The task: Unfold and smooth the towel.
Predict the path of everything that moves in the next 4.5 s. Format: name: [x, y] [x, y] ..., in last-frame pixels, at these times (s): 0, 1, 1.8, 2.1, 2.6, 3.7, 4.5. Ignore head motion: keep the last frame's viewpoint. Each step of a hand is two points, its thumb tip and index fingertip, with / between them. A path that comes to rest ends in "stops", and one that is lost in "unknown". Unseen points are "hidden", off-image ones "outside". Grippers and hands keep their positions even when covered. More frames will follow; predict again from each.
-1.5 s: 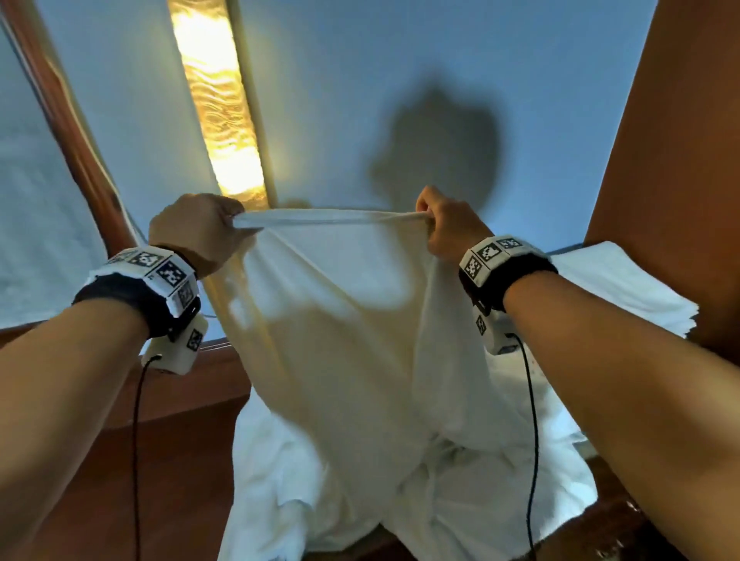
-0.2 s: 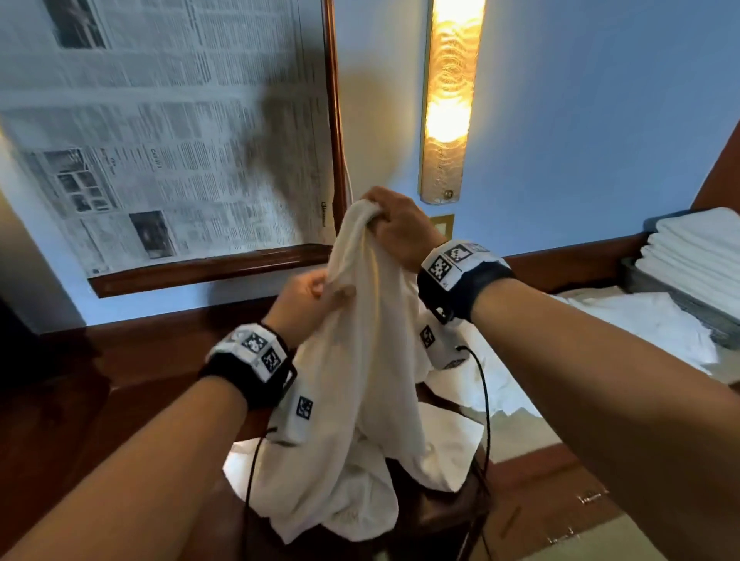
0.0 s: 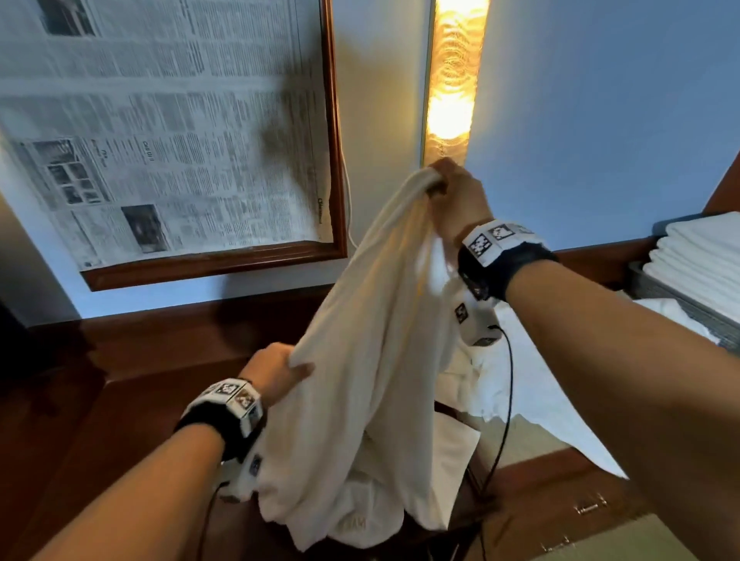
white hotel towel: [370, 376] [357, 366] [223, 444] [215, 445] [188, 453] [250, 473] [232, 480]
left hand: [314, 368]/[304, 376] [246, 234]/[238, 260] [144, 242]/[144, 264] [45, 140]/[62, 174] outside [264, 333]/[259, 297] [4, 287]/[28, 334]
right hand: [444, 182]/[426, 175] [392, 243]/[377, 221] [196, 295]/[205, 292] [236, 323]/[248, 322] [340, 356]/[330, 358] [266, 265]/[285, 282] [307, 303]/[309, 313]

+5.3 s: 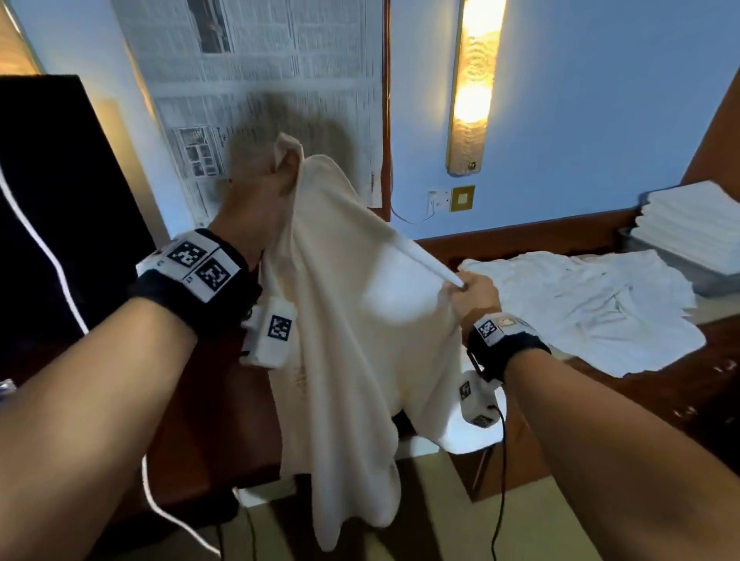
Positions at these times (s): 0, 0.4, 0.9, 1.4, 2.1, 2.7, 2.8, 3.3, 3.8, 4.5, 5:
white hotel towel: [358, 335] [378, 382] [401, 344] [435, 348] [431, 347] [402, 334] [398, 337] [427, 361] [411, 274] [386, 283] [400, 327]
left hand: [301, 148]/[312, 178] [377, 215]/[392, 235] [371, 170]/[373, 214] [418, 187]/[422, 224] [403, 212]/[414, 228] [367, 179]/[374, 207] [361, 183]/[371, 207] [349, 174]/[372, 175] [369, 90]/[380, 87] [384, 112]/[358, 129] [377, 184]/[377, 193]
right hand: [447, 283]/[442, 286] [397, 204]/[402, 216] [459, 313]/[461, 320] [435, 215]/[454, 231] [462, 247]/[448, 245] [481, 305]/[484, 311] [494, 307]/[497, 315] [438, 174]/[432, 174] [383, 68]/[377, 86] [377, 111]/[378, 120] [373, 173]/[383, 179]

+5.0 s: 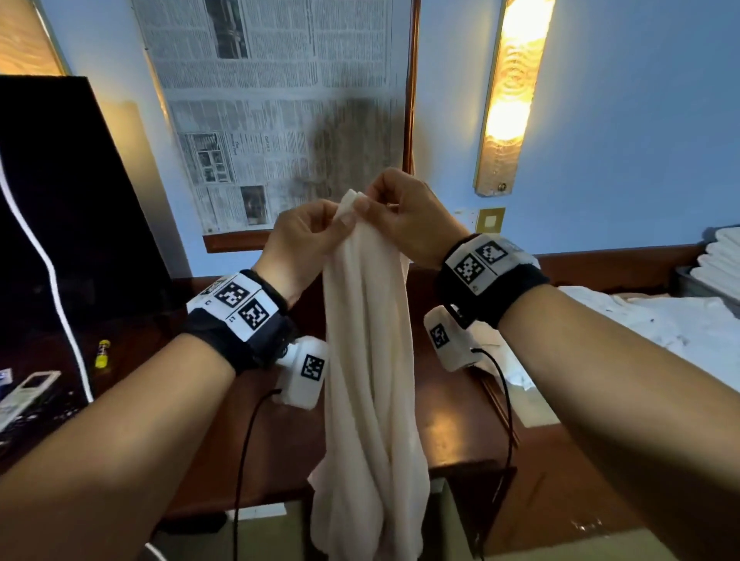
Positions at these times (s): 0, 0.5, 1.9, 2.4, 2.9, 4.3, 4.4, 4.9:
white hotel towel: [370, 387] [369, 390] [349, 406] [325, 412] [327, 441] [399, 377] [391, 391] [329, 414]
left hand: [357, 213]/[357, 222] [360, 222]/[356, 245] [359, 262]/[348, 283] [308, 256]/[296, 278] [286, 250]/[271, 278] [334, 294]/[326, 321] [347, 276]/[331, 304] [327, 301]/[324, 318]
right hand: [355, 198]/[369, 205] [374, 268]/[382, 289] [378, 340]/[383, 342] [371, 404]/[381, 421] [495, 478]/[495, 471] [450, 191]/[447, 192] [435, 213]/[429, 218] [356, 278]/[358, 285]

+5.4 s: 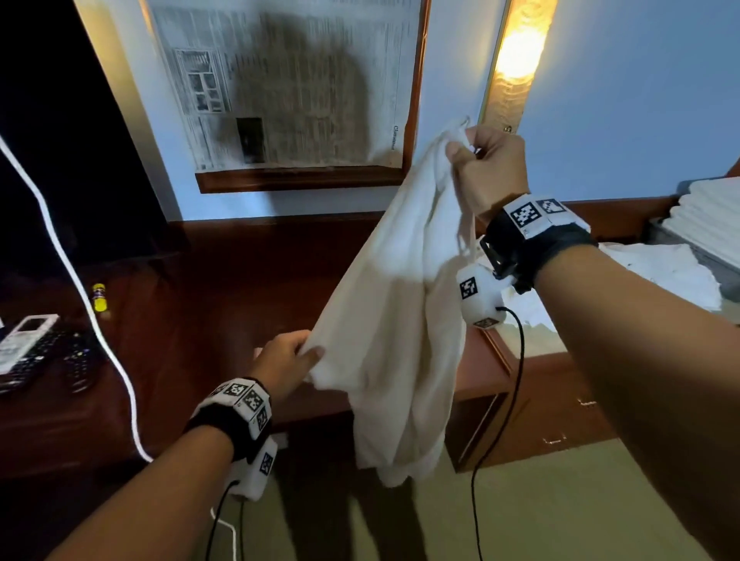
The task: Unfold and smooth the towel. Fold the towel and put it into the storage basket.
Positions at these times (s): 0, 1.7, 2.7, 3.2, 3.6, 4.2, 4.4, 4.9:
white hotel towel: [399, 312] [332, 377] [338, 316] [345, 335] [340, 332] stops
right hand: [453, 142]/[447, 159] [537, 278]/[534, 283] [473, 220]/[470, 212] [412, 344]/[421, 325] [402, 323]/[410, 309] [405, 349]/[416, 333] [408, 354]/[418, 336] [408, 362]/[416, 342]

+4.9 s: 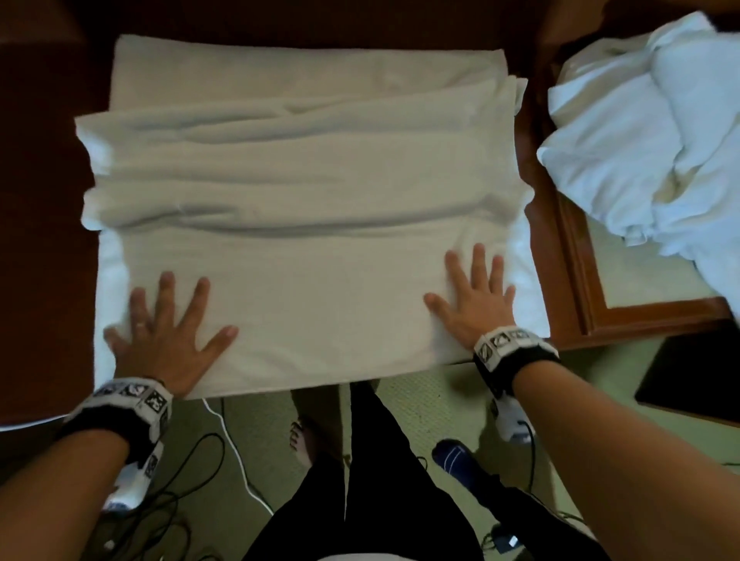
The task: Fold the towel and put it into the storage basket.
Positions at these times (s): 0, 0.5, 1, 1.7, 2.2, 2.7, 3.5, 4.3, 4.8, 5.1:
white hotel towel: [312, 220] [309, 226] [304, 233] [306, 235] [309, 235] [318, 240] [308, 237] [312, 229] [318, 214] [326, 211]
left hand: [231, 329]/[199, 282] [246, 345]/[210, 297] [260, 341]/[217, 302] [257, 344]/[214, 301] [254, 354]/[214, 306] [241, 371]/[209, 314] [242, 364]/[207, 324] [255, 347]/[219, 308] [271, 265]/[238, 237] [277, 245]/[241, 223]
right hand: [430, 296]/[449, 255] [522, 308]/[543, 307] [388, 260]/[396, 265] [541, 330]/[552, 322] [513, 324]/[521, 301] [339, 318]/[348, 291] [541, 336]/[542, 328] [514, 310]/[519, 285] [523, 200]/[530, 194] [538, 184]/[537, 185]

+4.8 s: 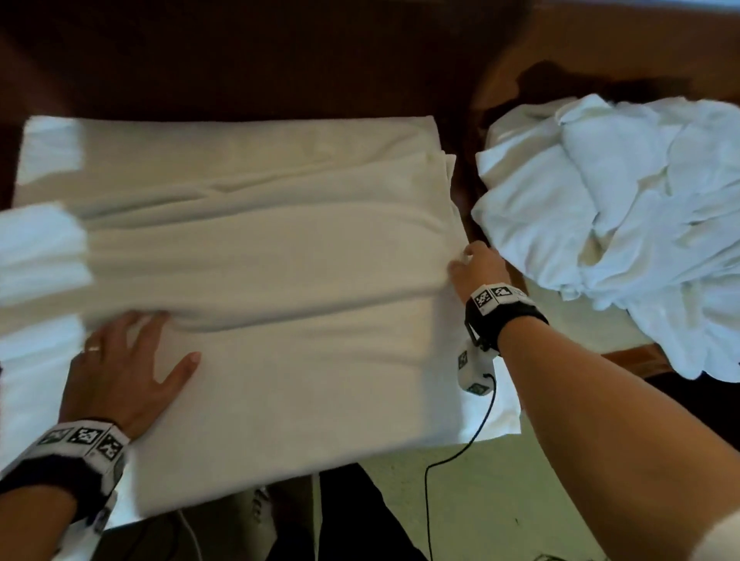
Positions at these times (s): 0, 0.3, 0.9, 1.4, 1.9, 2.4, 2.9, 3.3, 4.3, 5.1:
white hotel towel: [249, 295] [256, 292] [268, 288] [259, 278] [258, 304] [256, 341] [255, 353] [261, 282] [250, 316] [252, 342]
left hand: [195, 357]/[161, 323] [201, 335]/[164, 309] [219, 320]/[166, 245] [201, 367]/[153, 303] [185, 514]/[158, 433] outside/[92, 528] outside [3, 306]/[24, 303] [212, 426]/[182, 377] [125, 406]/[93, 379]
right hand: [460, 264]/[467, 256] [473, 247]/[473, 246] [376, 239]/[387, 201] [372, 299]/[382, 253] [376, 459]/[385, 377] [468, 443]/[452, 431] [493, 357]/[476, 355] [458, 250]/[448, 252] [385, 348]/[392, 301] [362, 368]/[363, 325]

